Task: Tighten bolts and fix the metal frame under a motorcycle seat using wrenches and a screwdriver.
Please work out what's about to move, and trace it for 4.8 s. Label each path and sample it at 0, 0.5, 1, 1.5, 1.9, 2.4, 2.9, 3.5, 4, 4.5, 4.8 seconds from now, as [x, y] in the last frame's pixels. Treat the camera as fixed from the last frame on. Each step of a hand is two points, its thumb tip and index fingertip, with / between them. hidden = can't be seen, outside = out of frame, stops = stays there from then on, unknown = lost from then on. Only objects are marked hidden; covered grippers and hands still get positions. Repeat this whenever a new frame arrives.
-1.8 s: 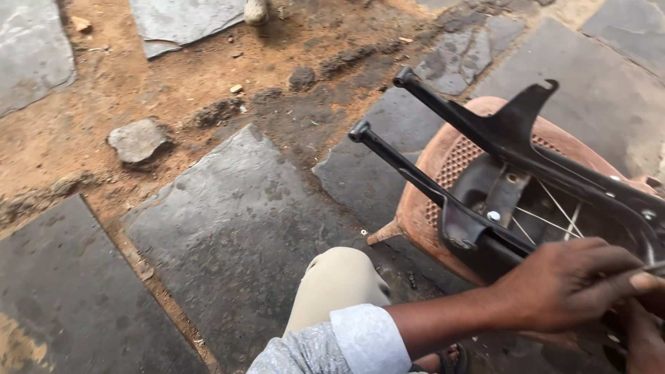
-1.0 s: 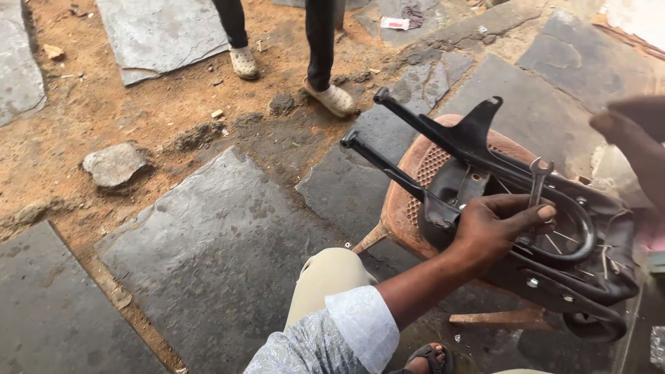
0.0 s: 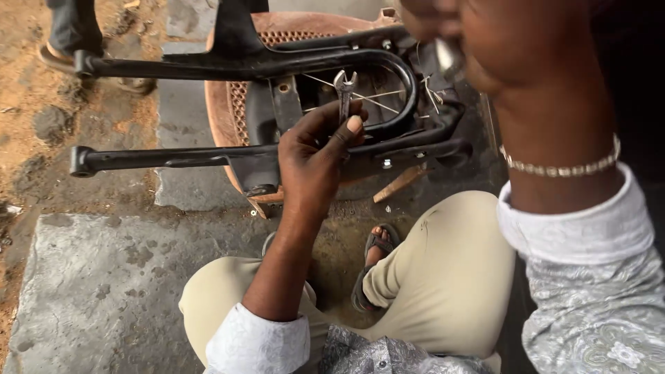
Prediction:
open-ended steel wrench: [344, 109] [361, 94] [403, 94] [362, 85] [362, 89] [360, 88] [359, 105] [354, 115] [324, 104] [303, 109] [299, 101]
steel ring spanner: [447, 57] [429, 76] [475, 70] [458, 95] [436, 97] [436, 85] [444, 81] [460, 95] [412, 141] [407, 161] [397, 146]
left hand: [358, 123]/[357, 106] [375, 105]/[371, 96] [396, 91]/[397, 77] [377, 81]/[376, 81] [378, 82]/[378, 82] [372, 84]/[372, 82] [389, 96]/[389, 87] [386, 96]/[383, 96] [353, 83]/[353, 88] [336, 85]/[338, 86] [326, 81]/[331, 81]
right hand: outside/[423, 12] [383, 121]/[391, 99] [422, 110]/[423, 99] [418, 150]/[418, 132] [414, 138]/[407, 123] [411, 123]/[407, 111] [410, 123]/[412, 106] [419, 150]/[414, 129] [396, 162]/[394, 152] [408, 164]/[394, 158] [394, 149]/[386, 142]

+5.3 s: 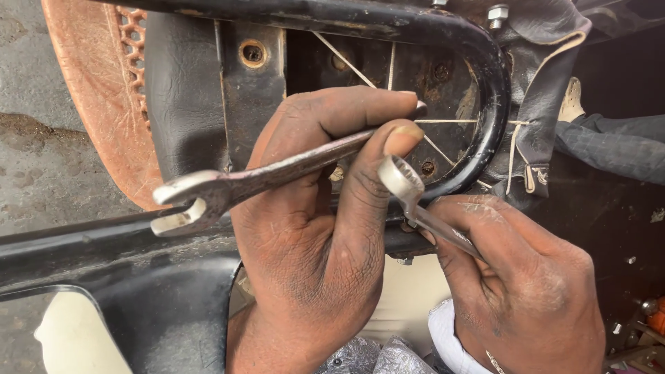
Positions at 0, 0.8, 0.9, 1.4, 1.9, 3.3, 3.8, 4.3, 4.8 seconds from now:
open-ended steel wrench: [301, 164] [479, 246] [493, 226] [457, 231] [460, 242] [452, 257] [439, 255] [442, 279] [429, 235]
steel ring spanner: [442, 229] [441, 245] [449, 238] [445, 260] [439, 268] [443, 285] [441, 284] [442, 283] [430, 284]
left hand: [403, 136]/[399, 126] [390, 239]/[431, 207] [390, 240]/[433, 207] [369, 265]/[414, 218] [374, 285]/[416, 213] [446, 281]/[481, 214] [435, 281]/[470, 215] [458, 284]/[469, 223] [410, 258]/[412, 232]
right hand: [433, 238]/[431, 213] [452, 258]/[437, 217] [455, 259]/[436, 218] [459, 274]/[424, 215] [458, 280]/[451, 268] [466, 290]/[473, 279] [472, 291]/[478, 277] [472, 291]/[477, 279] [464, 295]/[457, 276]

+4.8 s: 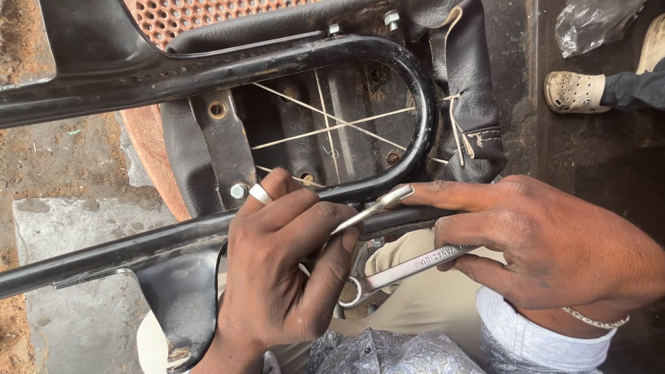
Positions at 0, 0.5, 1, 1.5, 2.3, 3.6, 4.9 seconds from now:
open-ended steel wrench: [359, 217] [365, 212] [360, 203] [361, 201] [358, 201] [345, 199] [342, 195]
steel ring spanner: [414, 266] [417, 262] [414, 257] [421, 271] [452, 282] [586, 190] [388, 220]
left hand: [341, 236]/[346, 217] [340, 248]/[365, 207] [338, 239]/[349, 219] [336, 243]/[343, 217] [335, 243]/[359, 196] [328, 230]/[325, 222] [319, 224]/[322, 217]
right hand: [448, 274]/[440, 256] [459, 261]/[443, 249] [436, 263]/[432, 250] [452, 260]/[438, 255] [465, 251]/[473, 263] [488, 247]/[454, 215] [371, 238]/[373, 233]

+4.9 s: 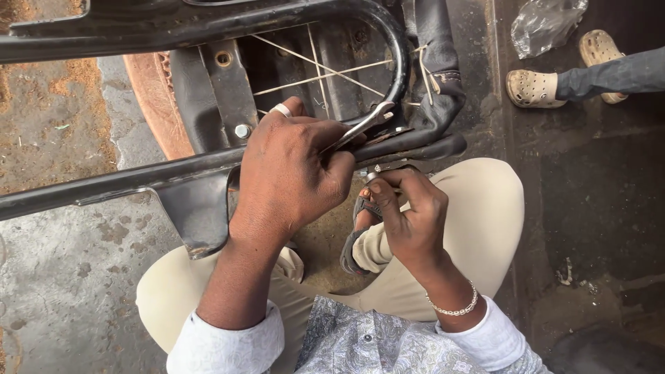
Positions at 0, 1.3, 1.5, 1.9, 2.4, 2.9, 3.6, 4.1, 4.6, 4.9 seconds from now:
steel ring spanner: [390, 169] [368, 179] [366, 181] [409, 187] [368, 181] [429, 187] [378, 182] [369, 175] [374, 195] [370, 213]
left hand: [333, 158]/[334, 156] [336, 163]/[334, 158] [335, 163]/[333, 157] [338, 166]/[336, 158] [341, 168]/[342, 150] [342, 164]/[342, 152] [340, 162]/[335, 156] [344, 161]/[340, 151] [337, 169]/[346, 148] [333, 162]/[330, 153]
right hand: [375, 184]/[377, 185] [366, 187]/[364, 186] [371, 181]/[352, 167] [368, 182]/[373, 176] [365, 187]/[349, 175] [370, 178]/[378, 172] [369, 181]/[367, 181] [368, 181]/[350, 173] [374, 194]/[361, 194] [370, 205]/[362, 207]

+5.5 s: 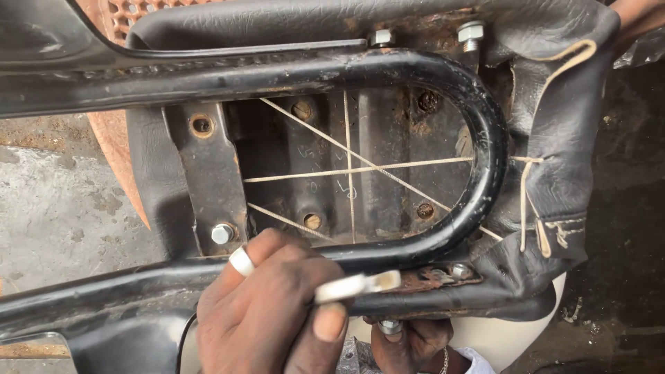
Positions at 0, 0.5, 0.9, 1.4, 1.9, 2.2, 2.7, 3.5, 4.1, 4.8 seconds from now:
open-ended steel wrench: [348, 289] [385, 292] [379, 283] [382, 308] [384, 313] outside outside [311, 364] outside hidden
steel ring spanner: [391, 327] [386, 328] hidden hidden hidden hidden [462, 356] outside outside outside
left hand: [350, 298]/[336, 283] [328, 305]/[342, 296] [381, 312]/[371, 306] [377, 365]/[375, 339] outside/[383, 350] outside/[377, 347] outside/[360, 356] [317, 367]/[335, 371] outside unknown
right hand: [390, 324]/[379, 305] [385, 312]/[382, 290] [380, 313]/[375, 284] [381, 329]/[369, 300] [379, 328]/[369, 300] [386, 326]/[377, 305] outside/[498, 273] outside/[411, 255] outside/[351, 314] outside

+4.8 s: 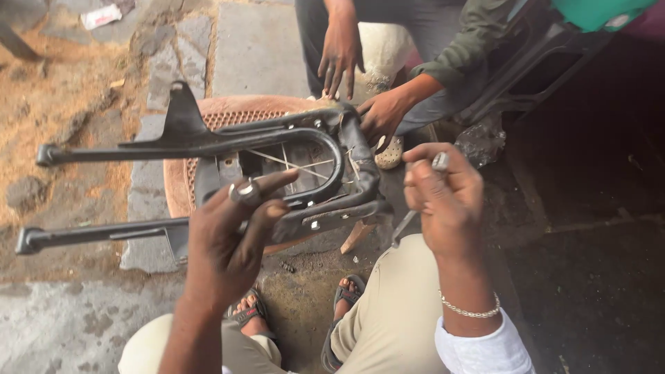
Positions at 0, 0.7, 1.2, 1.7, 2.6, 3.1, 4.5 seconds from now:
open-ended steel wrench: [245, 197] [274, 192] [288, 190] [305, 199] [319, 226] [329, 268] [325, 197]
steel ring spanner: [421, 197] [356, 180] [358, 154] [364, 165] [375, 181] [382, 198] [372, 194]
left hand: [279, 200]/[289, 173] [293, 181]/[289, 169] [279, 213]/[280, 197] [303, 220]/[303, 213] [297, 245]/[298, 228] [321, 283]/[321, 285] [335, 220]/[341, 210]
right hand: [416, 167]/[407, 159] [332, 184]/[332, 172] [333, 163]/[337, 151] [339, 170]/[341, 160] [353, 185]/[344, 181] [365, 197]/[352, 198] [359, 195]/[341, 192]

